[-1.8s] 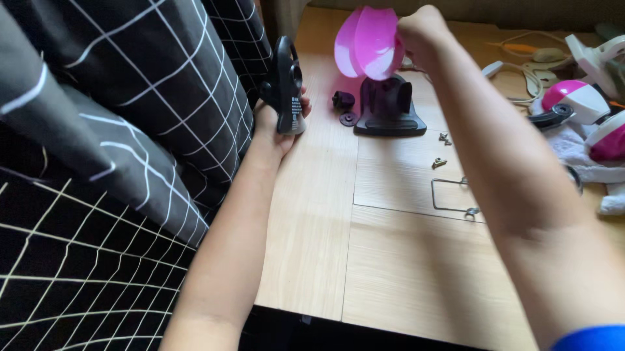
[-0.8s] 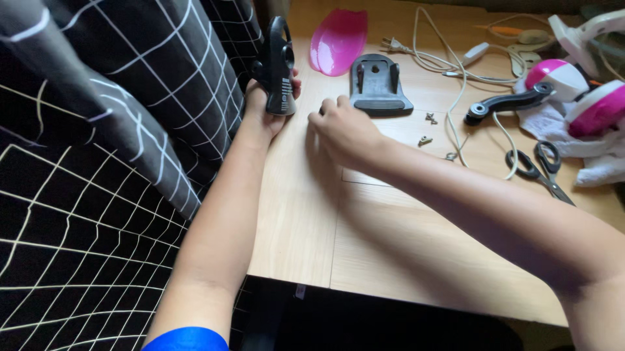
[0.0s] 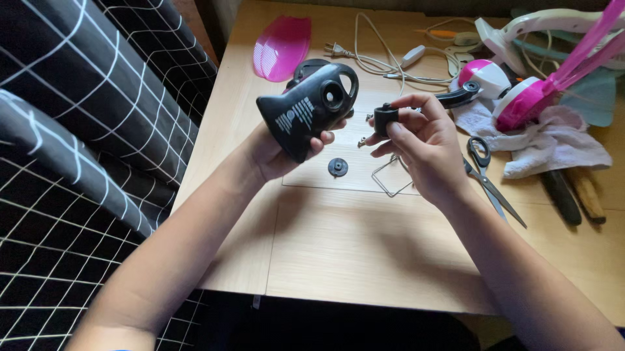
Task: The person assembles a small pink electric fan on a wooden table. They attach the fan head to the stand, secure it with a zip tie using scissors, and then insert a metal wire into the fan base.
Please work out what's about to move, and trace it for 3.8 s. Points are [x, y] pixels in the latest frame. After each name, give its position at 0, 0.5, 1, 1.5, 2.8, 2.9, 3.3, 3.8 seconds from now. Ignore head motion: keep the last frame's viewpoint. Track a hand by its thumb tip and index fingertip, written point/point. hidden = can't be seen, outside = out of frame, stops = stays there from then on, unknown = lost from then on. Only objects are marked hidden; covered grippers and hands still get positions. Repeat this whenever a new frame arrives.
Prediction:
black clamp half with white label: [308, 107] [303, 122] [332, 132] [337, 149] [337, 150] [335, 154] [331, 156] [336, 152]
black pivot connector: [386, 120] [399, 121] [381, 116] [369, 127] [362, 125] [361, 126] [355, 138] [366, 129]
left hand: [313, 107]/[338, 107] [286, 98]/[331, 102] [314, 102]/[357, 114] [319, 108]/[368, 128] [320, 108]/[367, 135] [320, 107]/[368, 139] [326, 114]/[369, 145] [331, 119]/[363, 151]
right hand: [389, 126]/[389, 105] [411, 125]/[397, 101] [381, 127]/[391, 95] [367, 137]/[382, 100] [371, 129]/[377, 115] [369, 132]/[375, 117] [367, 137]/[365, 131] [364, 138]/[371, 113]

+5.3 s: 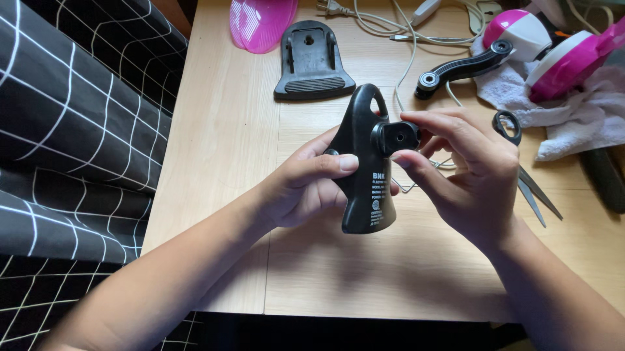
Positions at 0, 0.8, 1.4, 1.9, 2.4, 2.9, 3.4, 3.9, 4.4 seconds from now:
black clamp half with white label: [366, 161] [342, 129] [355, 128] [371, 119] [369, 118] [326, 77] [331, 84] [345, 103] [346, 99]
black pivot connector: [396, 137] [349, 90] [347, 115] [377, 123] [369, 100] [299, 43] [309, 50] [327, 70] [323, 64]
small black round disc: hidden hidden hidden hidden hidden [340, 160] [344, 169] [347, 178] [432, 141]
left hand: [348, 162]/[386, 128] [327, 145]/[354, 100] [356, 175]/[337, 89] [374, 186]/[351, 109] [362, 173]/[349, 92] [282, 84]/[295, 55] [285, 81]/[293, 47] [290, 88]/[305, 52] [294, 90]/[304, 52]
right hand: [393, 155]/[406, 111] [380, 183]/[398, 121] [389, 163]/[406, 105] [413, 136]/[422, 102] [415, 131]/[424, 99] [368, 164]/[363, 145] [349, 195]/[330, 175] [359, 191]/[351, 168] [449, 126]/[426, 114]

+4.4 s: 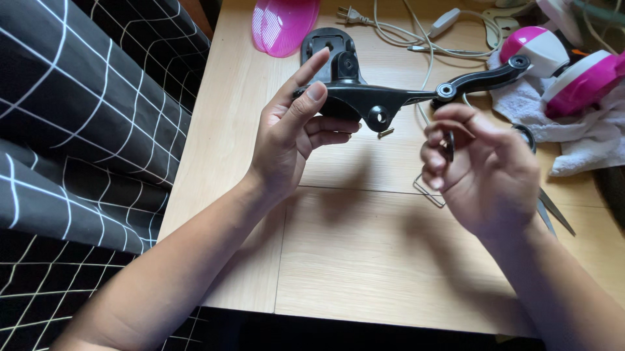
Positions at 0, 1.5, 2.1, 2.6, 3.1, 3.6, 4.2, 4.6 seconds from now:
black clamp half with white label: [366, 101] [389, 143] [391, 147] [391, 151] [390, 153] [387, 162] stops
small black round disc: [449, 146] [484, 105] [478, 101] [462, 108] [388, 150] [374, 153] [375, 154] [378, 155]
left hand: [317, 91]/[325, 54] [331, 96]/[356, 124] [335, 103]/[363, 124] [333, 102]/[360, 131] [347, 115]/[372, 146] [346, 115]/[372, 151] [356, 125]/[373, 152] [363, 148]/[374, 151]
right hand: [467, 132]/[443, 120] [490, 103]/[490, 70] [497, 105]/[494, 90] [480, 109]/[477, 93] [413, 157]/[403, 144] [405, 169]/[390, 158] [404, 171]/[383, 152] [415, 160]/[404, 142]

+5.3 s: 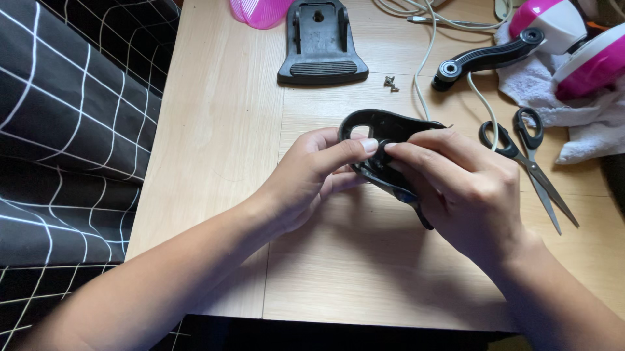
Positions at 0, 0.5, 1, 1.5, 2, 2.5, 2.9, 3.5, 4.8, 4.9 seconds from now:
black clamp half with white label: [389, 156] [394, 161] [390, 159] [397, 145] [411, 157] [375, 161] [329, 165] [347, 168] [357, 169] [359, 169]
small black round disc: [385, 153] [391, 153] [386, 147] [387, 144] [387, 142] [364, 142] [330, 147] [343, 149] stops
left hand: [366, 139]/[375, 147] [365, 138]/[380, 150] [362, 127]/[375, 143] [357, 125]/[375, 137] [345, 120]/[377, 128] [341, 118]/[353, 134] [319, 110]/[338, 129] [340, 134]/[345, 142] [335, 131]/[340, 140] [336, 131]/[340, 141]
right hand: [403, 159]/[393, 143] [397, 161]/[409, 149] [402, 165]/[392, 134] [408, 156]/[395, 127] [479, 136]/[480, 114] [403, 161]/[397, 160] [422, 146]/[419, 137] [429, 132]/[427, 118] [395, 82]/[395, 77] [396, 84]/[397, 78]

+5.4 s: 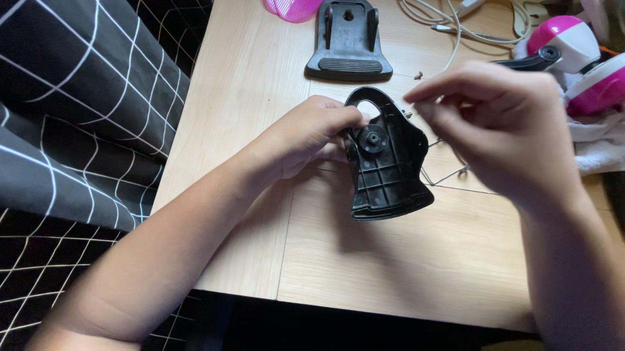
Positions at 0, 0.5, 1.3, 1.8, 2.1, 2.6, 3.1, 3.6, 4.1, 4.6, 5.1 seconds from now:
black clamp half with white label: [387, 156] [386, 163] [387, 162] [384, 162] [392, 160] [391, 157] [378, 169] [358, 173] [355, 170] [352, 165] [375, 148]
small black round disc: [373, 138] [373, 137] [376, 135] [378, 133] [379, 132] [381, 130] [373, 140] [365, 149] [367, 139] [368, 129] [370, 119]
small metal screw: [411, 104] [375, 133] [378, 134] [381, 133] [383, 132] [386, 130] [377, 141] [367, 152] hidden hidden hidden
left hand: [364, 119]/[368, 134] [365, 113]/[371, 129] [366, 112]/[373, 130] [369, 107]/[375, 131] [370, 109]/[378, 133] [375, 103]/[379, 137] [380, 120]/[374, 143] [367, 118]/[367, 140] [364, 126]/[366, 138] [357, 117]/[367, 128] [356, 91]/[361, 112]
right hand: [422, 107]/[414, 100] [393, 142]/[384, 129] [390, 138]/[391, 130] [376, 128]/[395, 128] [389, 129]/[402, 129] [403, 141]/[395, 127] [390, 153]/[389, 147] [389, 169]/[379, 154] [378, 166]/[381, 160] [379, 151]/[384, 148] [387, 132]/[394, 121]

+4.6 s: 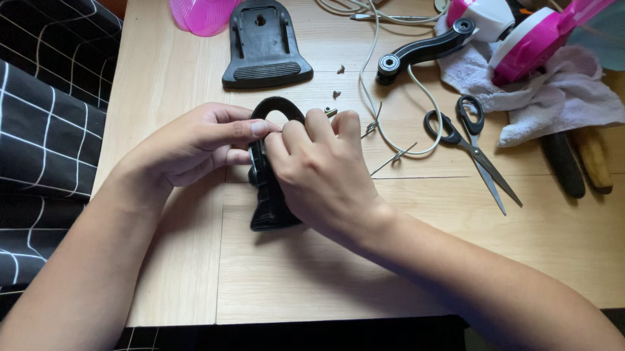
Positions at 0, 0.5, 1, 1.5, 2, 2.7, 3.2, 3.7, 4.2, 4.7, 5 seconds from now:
black clamp half with white label: [268, 171] [288, 150] [286, 142] [289, 148] [298, 148] [257, 161] [270, 150] [298, 131] [293, 129] [290, 132] [271, 143]
small black round disc: [277, 134] [277, 124] [278, 126] [280, 128] [281, 130] [256, 142] [257, 132] [284, 122] [279, 120] [274, 122] [253, 130]
small metal screw: hidden hidden hidden hidden [282, 129] [254, 141] [257, 131] [287, 121] [282, 118] [276, 121] [256, 127]
black-handled scissors: [473, 149] [473, 149] [473, 149] [473, 149] [465, 151] [473, 169] [493, 171] [388, 108] [418, 77] [411, 77] [406, 63]
left hand: [258, 125]/[279, 132] [252, 100]/[270, 119] [259, 107]/[275, 118] [257, 104]/[277, 120] [257, 110]/[269, 124] [240, 120]/[257, 131] [232, 116]/[255, 122] [260, 112]/[278, 111] [257, 105]/[275, 121] [242, 91]/[261, 115] [220, 88]/[215, 60]
right hand: [281, 154]/[284, 150] [285, 134]/[289, 123] [280, 135]/[282, 116] [274, 122]/[299, 123] [442, 153]/[461, 127] [462, 175]/[490, 134] [492, 169]/[494, 150] [354, 123]/[362, 114] [398, 79]/[400, 74] [418, 69]/[423, 74] [440, 61]/[425, 75]

